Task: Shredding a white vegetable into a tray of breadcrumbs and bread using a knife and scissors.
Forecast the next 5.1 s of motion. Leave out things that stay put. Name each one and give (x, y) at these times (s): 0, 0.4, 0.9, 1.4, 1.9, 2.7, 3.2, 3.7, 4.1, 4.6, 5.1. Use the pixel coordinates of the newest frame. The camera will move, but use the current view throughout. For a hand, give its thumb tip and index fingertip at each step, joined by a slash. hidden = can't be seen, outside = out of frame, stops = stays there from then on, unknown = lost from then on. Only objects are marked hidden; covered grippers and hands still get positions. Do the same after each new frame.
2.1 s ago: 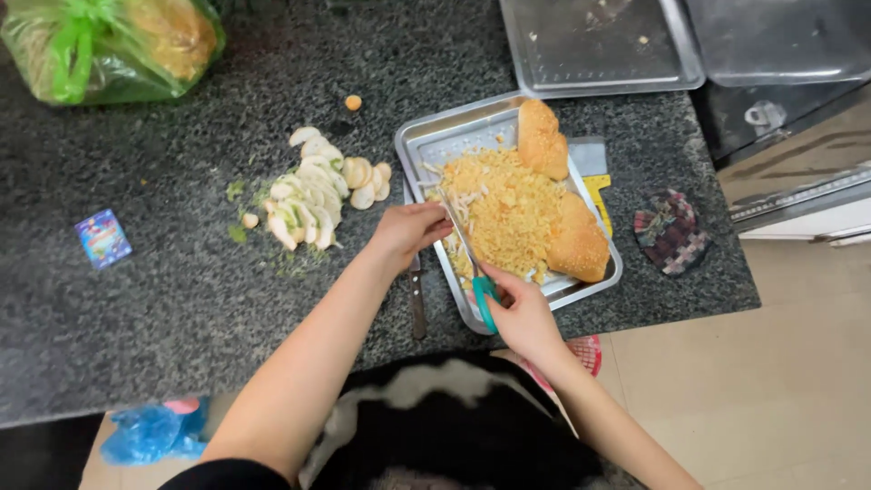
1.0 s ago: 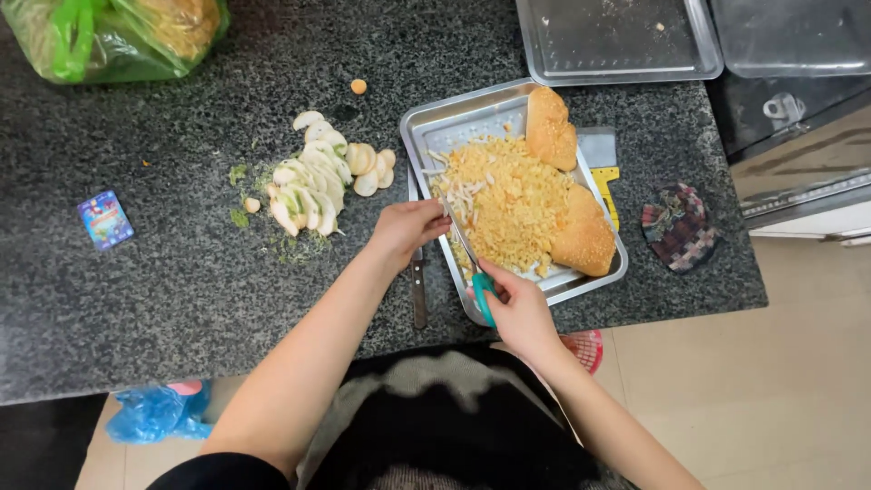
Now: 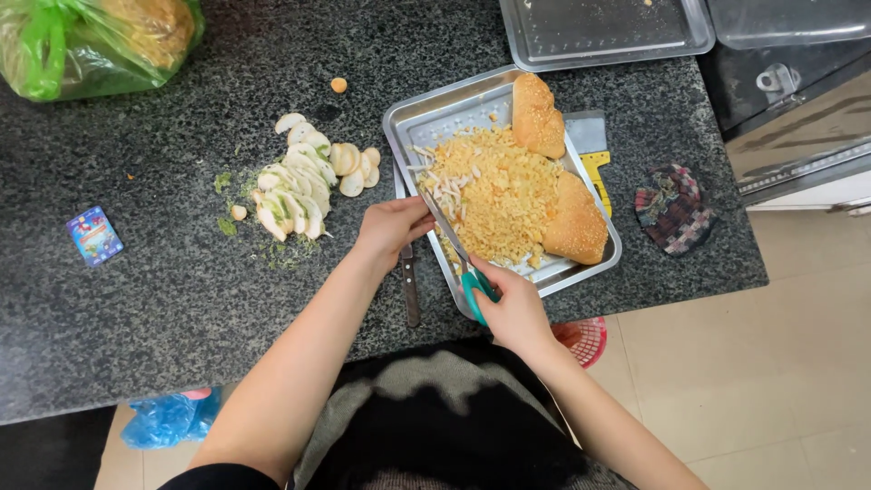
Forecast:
teal-handled scissors: (463, 260) (488, 249) (493, 245) (472, 248) (475, 252) (451, 260) (467, 252) stops
white vegetable slice with green edge: (271, 222) (271, 222) (271, 222) (271, 222) (278, 220) (358, 202) (421, 195) (432, 195) (431, 194) (433, 198) (433, 201)
left hand: (427, 203)/(425, 201) (439, 211)/(429, 187) (390, 222)/(388, 199) (267, 242)/(256, 228) (295, 234)/(270, 221) (367, 201)/(357, 195) (429, 198)/(416, 184) (438, 197)/(421, 184) (437, 196)/(421, 184) (439, 197)/(426, 184) (434, 197)/(428, 182)
right hand: (471, 295)/(469, 257) (476, 275)/(492, 245) (482, 270)/(497, 247) (465, 272)/(479, 248) (469, 278)/(485, 254) (442, 283)/(454, 252) (460, 280)/(473, 252) (467, 275)/(480, 251) (467, 275)/(482, 256) stops

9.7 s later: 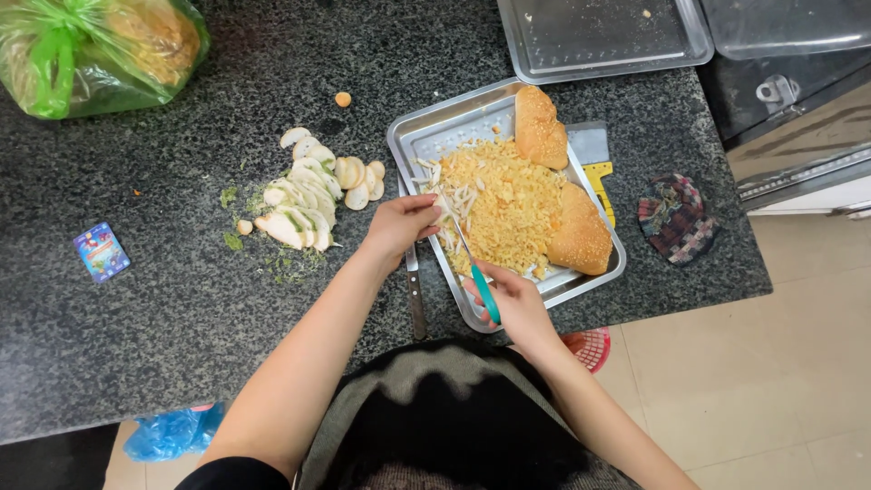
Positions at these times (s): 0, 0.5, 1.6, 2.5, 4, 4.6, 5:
right hand: (466, 281)/(477, 268) (463, 281)/(475, 264) (467, 279)/(478, 268) (464, 296)/(469, 265) (460, 300)/(466, 270) (465, 299)/(469, 271) (467, 305)/(468, 272)

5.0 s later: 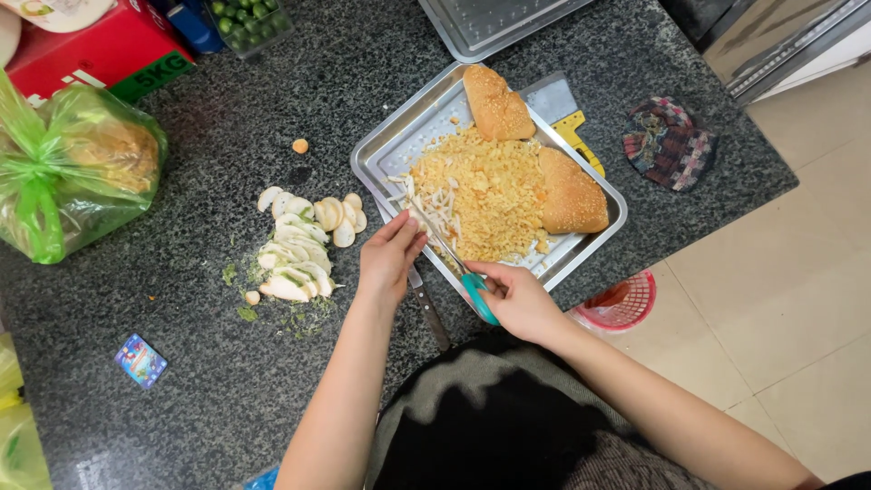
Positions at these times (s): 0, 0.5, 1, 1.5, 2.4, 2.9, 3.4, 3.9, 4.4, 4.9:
teal-handled scissors: (461, 268) (459, 266) (463, 265) (461, 267) (459, 268) (461, 268) (461, 271) (462, 272) (465, 269) (477, 257)
left hand: (413, 219)/(407, 213) (415, 219)/(407, 212) (413, 219)/(406, 212) (414, 220)/(406, 213) (416, 222)/(407, 212) (415, 224)/(406, 213) (414, 223)/(404, 214) (414, 222)/(405, 216) (413, 219)/(404, 215) (396, 243)/(392, 224)

